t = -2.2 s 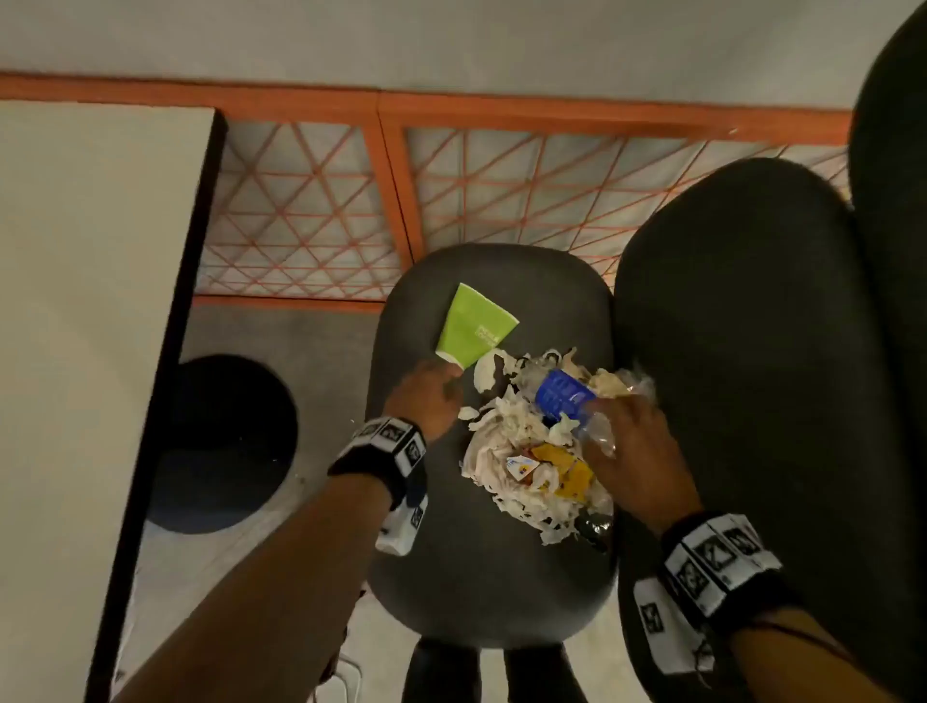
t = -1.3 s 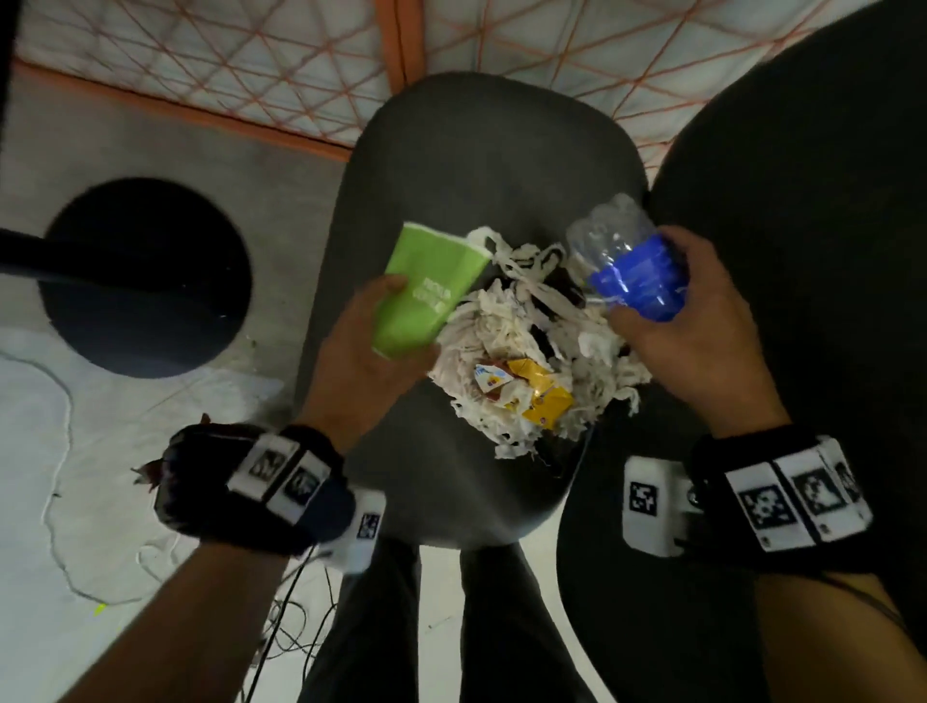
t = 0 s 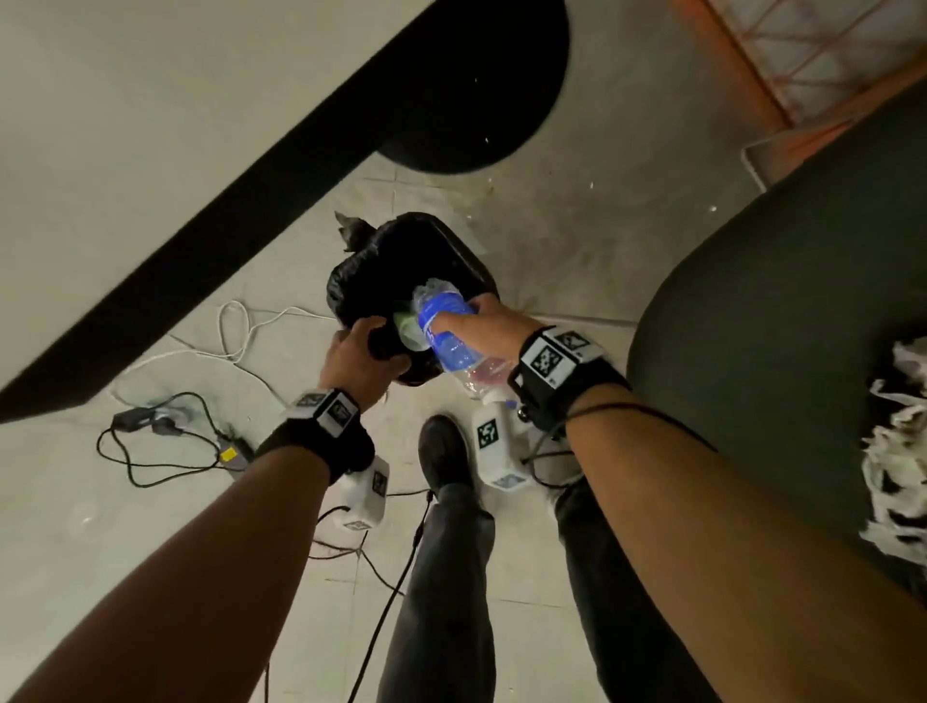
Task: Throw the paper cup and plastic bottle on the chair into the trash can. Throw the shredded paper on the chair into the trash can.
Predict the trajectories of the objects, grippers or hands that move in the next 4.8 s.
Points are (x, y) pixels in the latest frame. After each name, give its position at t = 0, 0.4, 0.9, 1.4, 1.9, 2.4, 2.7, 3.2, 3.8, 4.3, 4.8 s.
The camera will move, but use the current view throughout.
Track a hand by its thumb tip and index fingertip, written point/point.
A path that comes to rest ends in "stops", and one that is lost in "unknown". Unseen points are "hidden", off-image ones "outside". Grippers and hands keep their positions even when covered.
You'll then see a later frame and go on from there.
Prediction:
green paper cup: (410, 330) (445, 291) (445, 291) (445, 291) (445, 291) (445, 291) (445, 291) hidden hidden hidden hidden
clear plastic bottle with blue label: (455, 333) (414, 325) (414, 325) (414, 325) (414, 325) (414, 325) (414, 325) hidden hidden hidden hidden
shredded paper bunch with yellow carton: (901, 464) (901, 464) (901, 464) outside outside outside outside (400, 290) (441, 284) (519, 305) (519, 305)
left hand: (406, 363)/(381, 327) (377, 497)/(372, 477) (894, 535)/outside outside outside outside outside (412, 352)/(400, 279) (439, 326)/(453, 276) outside outside
right hand: (423, 318)/(453, 318) (448, 319)/(462, 307) outside outside outside outside outside (443, 290)/(438, 253) (460, 308)/(468, 289) outside outside

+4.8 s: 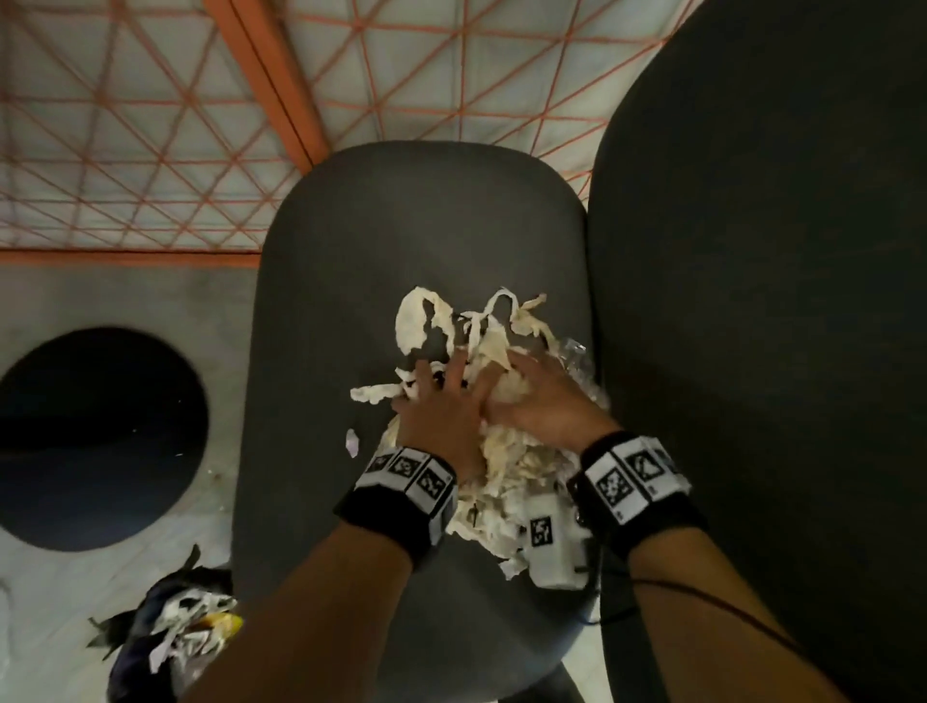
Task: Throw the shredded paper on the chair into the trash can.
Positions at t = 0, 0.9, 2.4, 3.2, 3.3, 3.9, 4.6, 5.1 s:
beige and white shredded paper bunch: (500, 413) (531, 402) (218, 620) (206, 655) stops
small bunch of white paper shreds: hidden (511, 500) (511, 500) (511, 500) (511, 500) (511, 500) (511, 500) (488, 509)
left hand: (477, 472)/(494, 366) (524, 430)/(543, 346) (236, 614)/(219, 594) (227, 663)/(222, 632) (278, 590)/(291, 541) (366, 394)/(378, 390) (431, 457)/(453, 403) (510, 553)/(459, 455)
right hand: (480, 416)/(506, 348) (526, 428)/(553, 352) (217, 614)/(215, 586) (232, 700)/(201, 690) (330, 592)/(287, 589) (425, 320)/(415, 305) (522, 366)/(505, 359) (492, 499)/(501, 442)

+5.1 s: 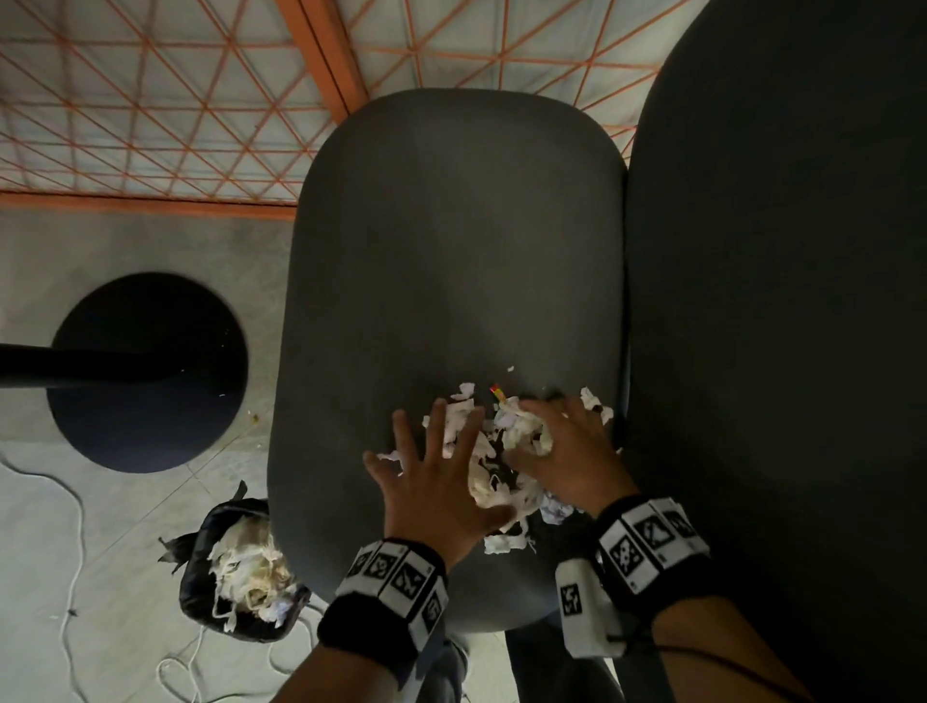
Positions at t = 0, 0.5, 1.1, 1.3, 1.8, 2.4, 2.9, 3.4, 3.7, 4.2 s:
small bunch of white paper shreds: (501, 461) (507, 469) (500, 466) (429, 464) outside (252, 552) stops
left hand: (520, 502)/(477, 408) (496, 507)/(487, 394) (497, 483)/(496, 446) (431, 480)/(424, 449) (118, 702)/(99, 702) (292, 579)/(252, 549) (253, 621)/(207, 579) (240, 616)/(236, 587) (439, 453)/(440, 411) (481, 431)/(481, 413)
right hand: (506, 452)/(519, 399) (524, 497)/(520, 421) (507, 472)/(489, 459) (445, 468)/(424, 462) (127, 693)/(91, 680) (258, 554)/(262, 532) (240, 595)/(223, 543) (261, 607)/(241, 602) (524, 447)/(513, 423) (532, 460)/(558, 412)

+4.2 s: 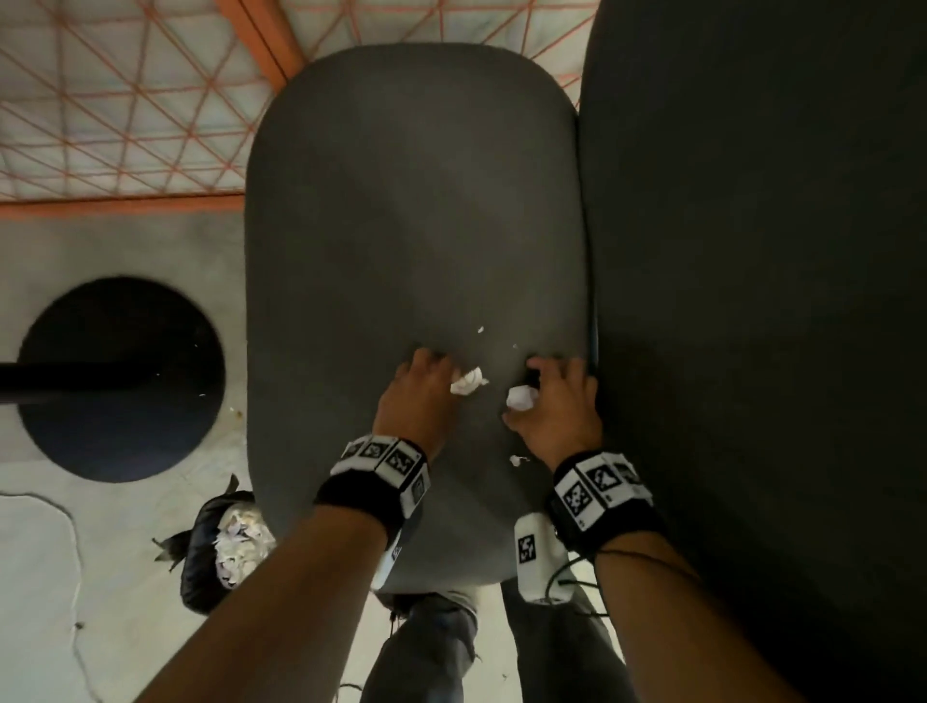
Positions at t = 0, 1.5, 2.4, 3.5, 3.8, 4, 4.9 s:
small wad of white paper scraps: (521, 397) (525, 446) (543, 472) (549, 473) (546, 472) (534, 471) (385, 497)
left hand: (455, 392)/(454, 376) (525, 470)/(523, 464) (486, 369)/(489, 360) (444, 423)/(450, 418) (406, 423)/(416, 425) (396, 450)/(405, 451) (303, 594)/(310, 596)
right hand: (508, 415)/(530, 366) (515, 419)/(520, 438) (527, 456)/(531, 451) (528, 467)/(534, 469) (521, 469)/(534, 474) (507, 470)/(519, 474) (360, 516)/(380, 509)

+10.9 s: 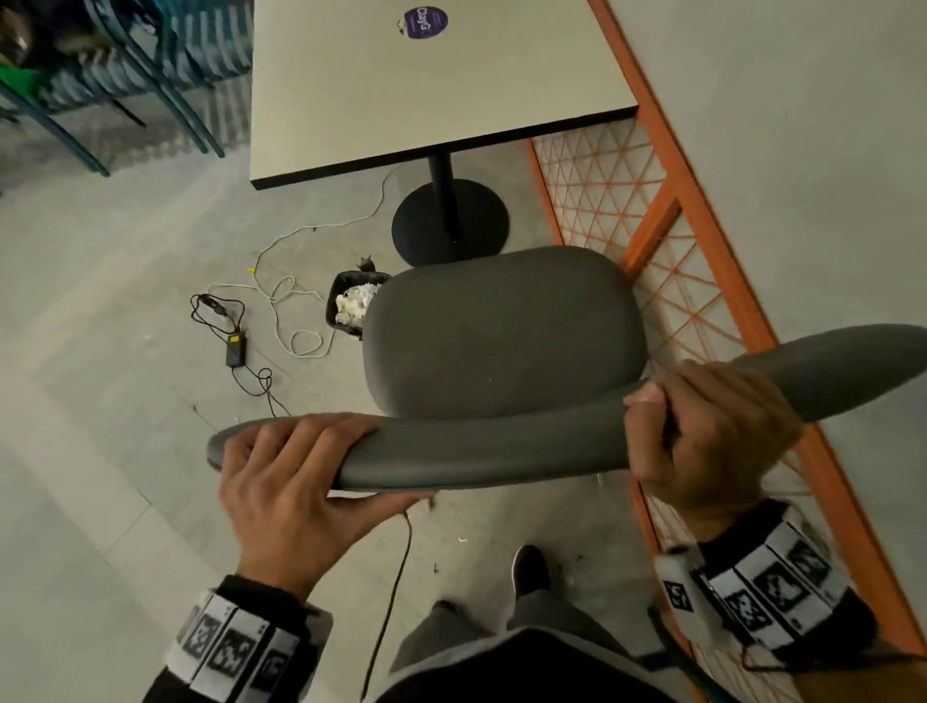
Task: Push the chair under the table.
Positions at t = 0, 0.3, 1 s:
grey padded chair: (514, 406) (504, 310) (491, 215)
left hand: (429, 478)/(371, 435) (451, 348)/(390, 314) (427, 121)/(376, 108)
right hand: (657, 377)/(652, 412) (642, 217)/(641, 263) (572, 8)/(574, 56)

